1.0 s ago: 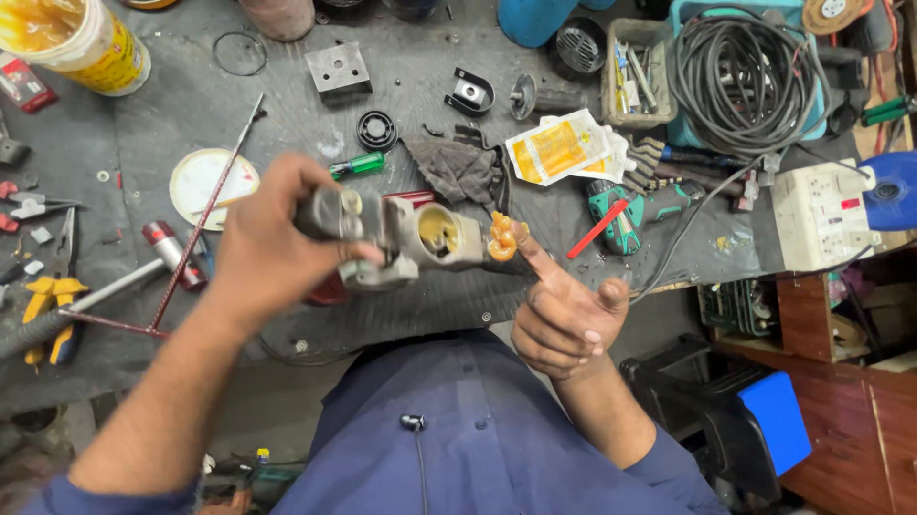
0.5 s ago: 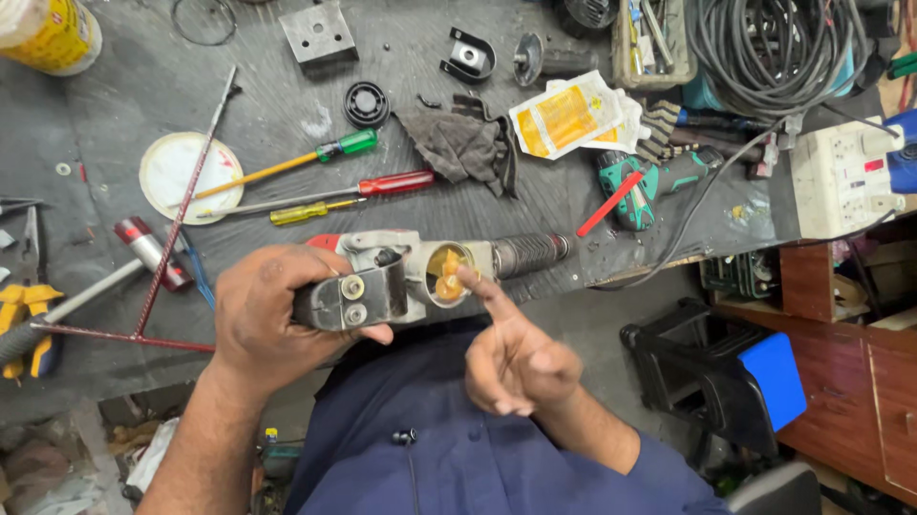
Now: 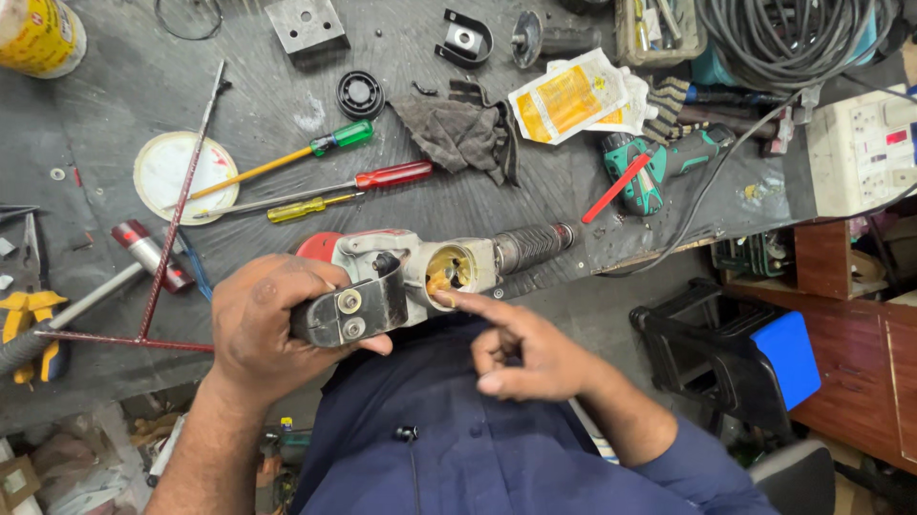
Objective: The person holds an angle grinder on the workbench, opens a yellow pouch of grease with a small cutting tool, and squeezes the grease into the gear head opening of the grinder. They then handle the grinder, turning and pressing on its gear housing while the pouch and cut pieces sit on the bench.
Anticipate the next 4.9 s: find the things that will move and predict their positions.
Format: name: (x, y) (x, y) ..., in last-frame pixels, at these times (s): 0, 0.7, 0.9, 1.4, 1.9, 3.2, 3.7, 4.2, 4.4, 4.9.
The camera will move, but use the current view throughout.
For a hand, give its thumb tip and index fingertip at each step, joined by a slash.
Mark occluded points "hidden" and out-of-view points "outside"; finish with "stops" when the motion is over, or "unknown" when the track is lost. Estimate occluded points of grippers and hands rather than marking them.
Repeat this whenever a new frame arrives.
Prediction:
red and grey power tool (grinder): (411, 278) (414, 275) (414, 277) (413, 272) (410, 253) hidden hidden (344, 212) (365, 224) (446, 282)
left hand: (397, 341)/(321, 287) (393, 340)/(318, 282) (395, 343)/(317, 284) (391, 332)/(317, 269) (385, 290)/(313, 229) unknown
right hand: (480, 389)/(441, 292) (436, 408)/(435, 276) (455, 384)/(440, 286) (445, 369)/(440, 287) (483, 385)/(463, 286) (723, 250)/(775, 190) (705, 249)/(741, 181) (860, 248)/(736, 209) (696, 305)/(653, 212) (449, 384)/(509, 236)

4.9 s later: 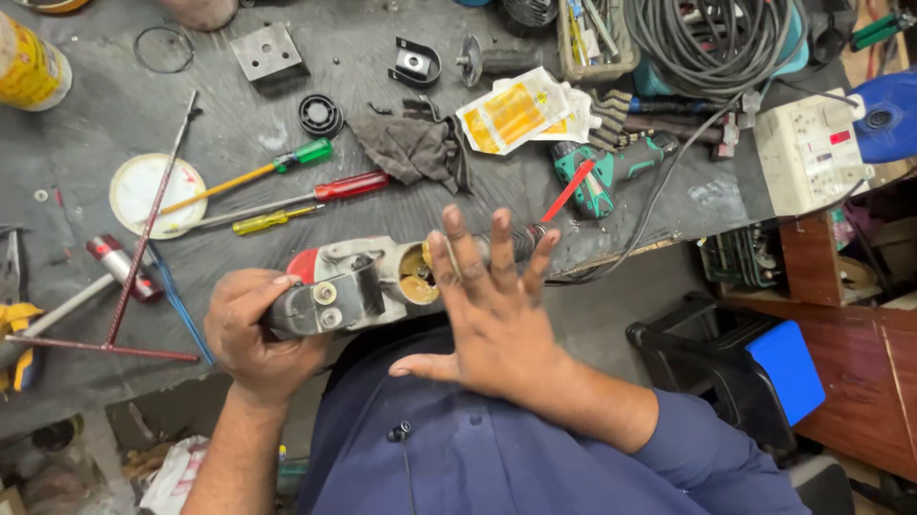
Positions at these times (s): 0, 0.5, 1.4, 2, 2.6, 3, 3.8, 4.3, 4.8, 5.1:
red and grey power tool (grinder): (390, 278) (393, 285) (391, 280) (401, 292) (401, 285) (398, 275) (380, 251) (395, 249) (400, 263) (398, 269)
left hand: (337, 298)/(281, 285) (355, 304)/(287, 290) (346, 305)/(285, 291) (353, 305)/(299, 296) (352, 301)/(298, 291) (343, 282)/(294, 270) (338, 253)/(275, 239) (351, 257)/(289, 238) (362, 282)/(301, 256) (362, 288)/(303, 257)
right hand: (394, 375)/(442, 231) (348, 376)/(427, 255) (407, 388)/(411, 290) (496, 315)/(445, 271) (510, 327)/(444, 277) (494, 306)/(447, 218) (489, 309)/(426, 228) (428, 306)/(420, 224) (412, 345)/(416, 260) (473, 316)/(446, 266)

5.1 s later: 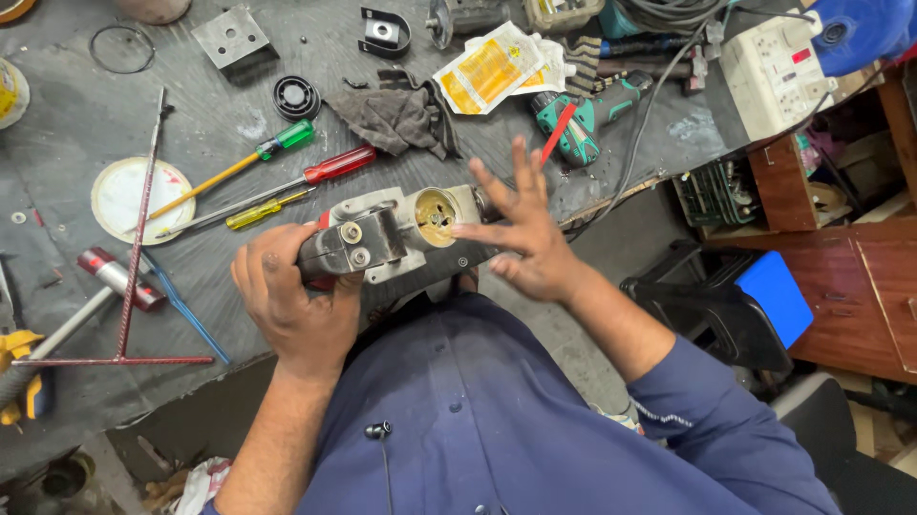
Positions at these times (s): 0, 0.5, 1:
right hand: (485, 265)/(449, 225) (466, 305)/(451, 224) (482, 282)/(436, 216)

